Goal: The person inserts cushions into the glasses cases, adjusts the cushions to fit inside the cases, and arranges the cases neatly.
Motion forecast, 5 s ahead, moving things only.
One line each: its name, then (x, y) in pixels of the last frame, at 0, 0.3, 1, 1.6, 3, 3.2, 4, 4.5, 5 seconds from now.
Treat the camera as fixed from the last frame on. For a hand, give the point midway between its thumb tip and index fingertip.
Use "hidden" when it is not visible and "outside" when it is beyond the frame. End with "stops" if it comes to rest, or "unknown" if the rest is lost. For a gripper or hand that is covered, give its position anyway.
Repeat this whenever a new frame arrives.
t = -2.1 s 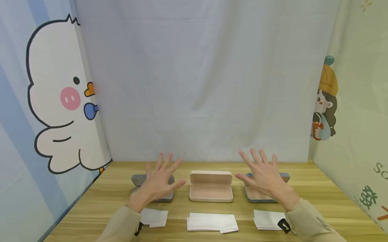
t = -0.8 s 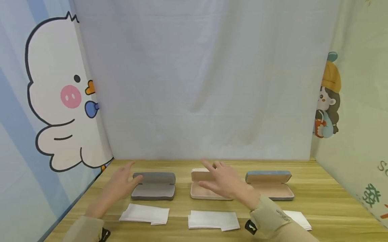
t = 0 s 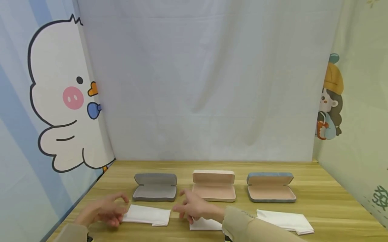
folded white cloth cushion: (147, 215) (147, 215) (148, 215) (148, 209) (155, 191) stops
left hand: (131, 201) (131, 204) (131, 210) (131, 205) (138, 188) (138, 188) (138, 189) (138, 187) (137, 183)
right hand: (174, 197) (169, 206) (166, 213) (165, 208) (169, 189) (170, 189) (172, 188) (171, 188) (171, 173)

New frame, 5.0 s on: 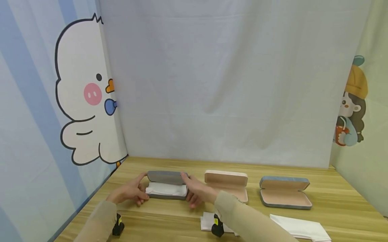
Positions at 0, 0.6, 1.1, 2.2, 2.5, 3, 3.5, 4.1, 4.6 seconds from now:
right hand: (183, 171) (179, 179) (180, 182) (180, 185) stops

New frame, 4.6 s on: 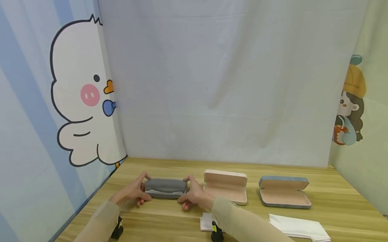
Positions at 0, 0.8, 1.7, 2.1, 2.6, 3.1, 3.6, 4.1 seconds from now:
folded white cloth cushion: (208, 222) (208, 222) (208, 222) (208, 222) (208, 222) (226, 224) (226, 223) (226, 214)
left hand: (152, 184) (150, 185) (178, 186) (189, 197) (198, 208) (203, 214) (206, 219) (203, 209)
right hand: (179, 187) (181, 182) (202, 178) (220, 188) (241, 207) (241, 216) (240, 218) (241, 210)

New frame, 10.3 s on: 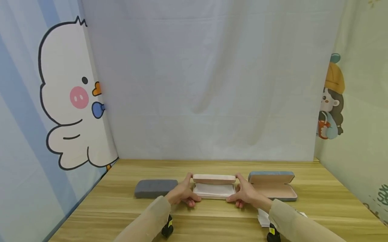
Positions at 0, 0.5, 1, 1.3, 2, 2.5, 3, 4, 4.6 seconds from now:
folded white cloth cushion: (264, 218) (264, 218) (264, 218) (264, 218) (264, 218) (264, 218) (284, 218) (282, 208) (275, 190)
left hand: (196, 184) (197, 185) (197, 185) (195, 184) (232, 199) (255, 212) (258, 213) (260, 205) (256, 187)
right hand: (224, 183) (223, 184) (224, 184) (225, 182) (261, 181) (288, 199) (295, 212) (295, 202) (287, 185)

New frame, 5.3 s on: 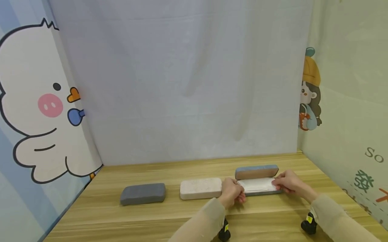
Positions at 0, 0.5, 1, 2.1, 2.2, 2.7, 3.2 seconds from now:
left hand: (238, 187) (236, 188) (231, 181) (238, 181) stops
right hand: (266, 181) (268, 181) (268, 172) (270, 176) stops

